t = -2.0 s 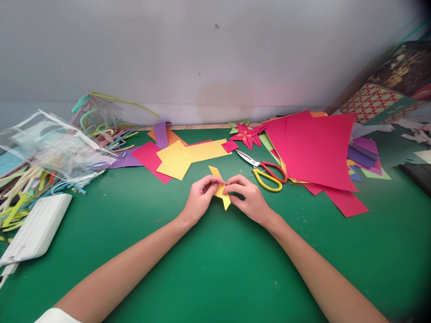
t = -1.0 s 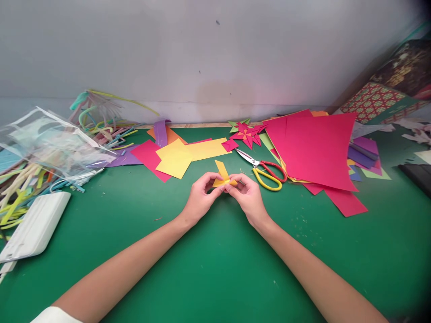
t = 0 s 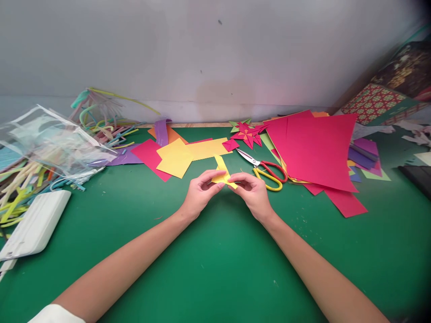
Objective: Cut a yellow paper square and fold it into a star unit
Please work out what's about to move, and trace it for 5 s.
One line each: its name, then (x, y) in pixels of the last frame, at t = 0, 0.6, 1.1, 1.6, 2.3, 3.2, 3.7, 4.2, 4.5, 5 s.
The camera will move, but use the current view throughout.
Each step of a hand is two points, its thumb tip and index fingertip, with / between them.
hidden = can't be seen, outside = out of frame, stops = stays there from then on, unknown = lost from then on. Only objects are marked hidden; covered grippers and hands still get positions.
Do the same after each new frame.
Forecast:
left hand: (225, 184)/(226, 173) (225, 185)/(226, 176) (226, 184)/(221, 170) (222, 180)/(222, 180) (220, 178)/(218, 179) (221, 180)/(220, 181) (221, 180)/(218, 182) (222, 180)/(218, 183) (221, 179)/(221, 179) (225, 181)/(223, 184)
right hand: (230, 185)/(229, 181) (230, 182)/(233, 182) (230, 181)/(232, 178) (225, 185)/(228, 180) (227, 190)/(226, 187) (228, 187)/(230, 186) (226, 188)/(227, 188) (227, 184)/(234, 183) (230, 181)/(238, 183) (229, 183)/(233, 176)

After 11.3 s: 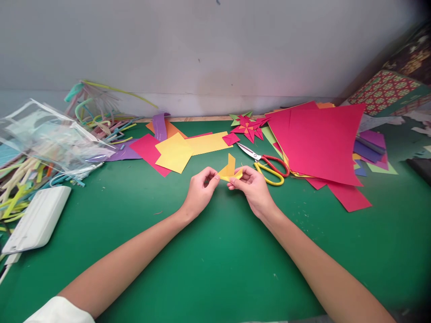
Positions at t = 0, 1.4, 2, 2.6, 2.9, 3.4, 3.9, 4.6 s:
right hand: (229, 179)/(234, 175) (229, 176)/(230, 181) (233, 173)/(234, 177) (231, 175)/(230, 177) (228, 179)/(227, 180) (227, 178)/(227, 181) (228, 177)/(229, 182) (228, 178)/(229, 183)

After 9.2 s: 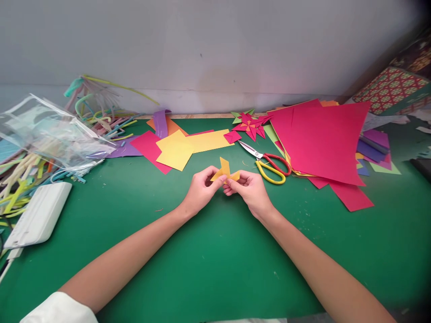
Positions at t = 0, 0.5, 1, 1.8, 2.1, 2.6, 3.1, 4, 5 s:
folded yellow paper star unit: (225, 172) (223, 172) (228, 172) (235, 167) (229, 170) (225, 172) (224, 171) (223, 171) (229, 168)
left hand: (227, 176)/(222, 182) (224, 175)/(220, 182) (224, 173)/(221, 181) (216, 169)/(215, 175) (226, 176)/(223, 180) (225, 177)/(219, 186) (224, 177)/(218, 186) (224, 176)/(217, 185) (219, 169)/(216, 178)
right hand: (227, 179)/(226, 182) (223, 181)/(224, 183) (227, 179)/(227, 180) (234, 173)/(237, 175) (229, 177)/(230, 178) (226, 181)/(227, 183) (224, 180)/(223, 185) (225, 180)/(227, 189) (231, 174)/(230, 182)

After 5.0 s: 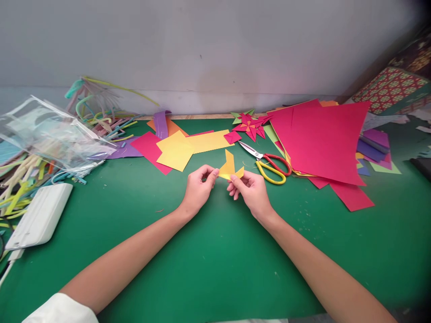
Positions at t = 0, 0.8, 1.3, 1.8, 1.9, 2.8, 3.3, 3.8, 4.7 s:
left hand: (219, 170)/(216, 178) (224, 175)/(221, 181) (219, 170)/(221, 175) (221, 173)/(222, 178) (219, 171)/(221, 177) (226, 176)/(221, 186) (228, 177)/(218, 185) (224, 173)/(222, 177) (227, 178)/(224, 184)
right hand: (231, 174)/(231, 182) (231, 175)/(229, 182) (234, 173)/(231, 178) (231, 174)/(229, 180) (231, 173)/(229, 179) (225, 181)/(225, 190) (229, 178)/(229, 188) (235, 173)/(235, 181) (227, 180)/(231, 190)

